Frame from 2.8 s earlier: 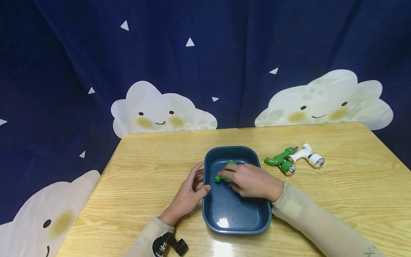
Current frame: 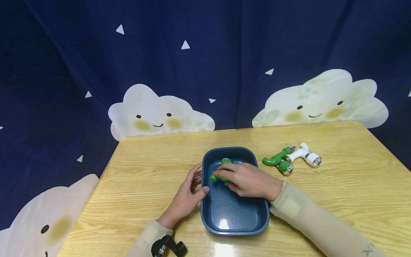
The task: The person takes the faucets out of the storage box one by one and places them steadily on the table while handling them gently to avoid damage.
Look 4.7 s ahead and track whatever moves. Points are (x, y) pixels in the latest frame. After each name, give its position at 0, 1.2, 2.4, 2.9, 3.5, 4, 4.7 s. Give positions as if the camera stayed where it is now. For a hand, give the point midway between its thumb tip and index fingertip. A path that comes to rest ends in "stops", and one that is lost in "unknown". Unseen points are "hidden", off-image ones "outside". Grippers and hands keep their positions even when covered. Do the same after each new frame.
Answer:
green faucet with chrome ends: (224, 173) (225, 169) (226, 168) (226, 168) (227, 166) (228, 164) (230, 162)
right hand: (221, 178) (221, 175) (222, 174) (222, 173) (223, 172) (224, 170) (226, 168)

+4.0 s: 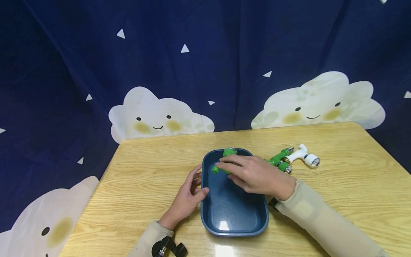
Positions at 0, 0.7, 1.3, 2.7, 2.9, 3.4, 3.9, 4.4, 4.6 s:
green faucet with chrome ends: (227, 165) (230, 163) (232, 160) (237, 156) (238, 155) (241, 152) (243, 151) stops
right hand: (224, 171) (226, 169) (228, 167) (233, 162) (234, 161) (237, 158) (238, 156) (241, 155) (241, 154)

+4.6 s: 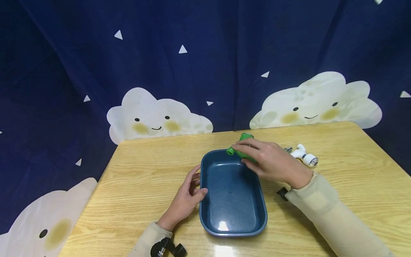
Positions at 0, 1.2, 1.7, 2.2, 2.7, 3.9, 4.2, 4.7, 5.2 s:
green faucet with chrome ends: (244, 150) (249, 146) (250, 146) (252, 145) (255, 144) (260, 142) (261, 142) stops
right hand: (240, 154) (244, 150) (245, 149) (247, 147) (249, 145) (254, 142) (255, 141) stops

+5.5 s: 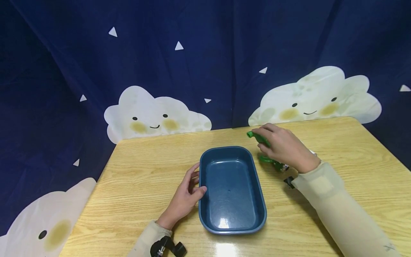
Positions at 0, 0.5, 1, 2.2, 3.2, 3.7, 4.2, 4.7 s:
green faucet with chrome ends: (263, 140) (263, 140) (261, 141) (257, 144) stops
right hand: (257, 138) (257, 138) (255, 140) (252, 143) stops

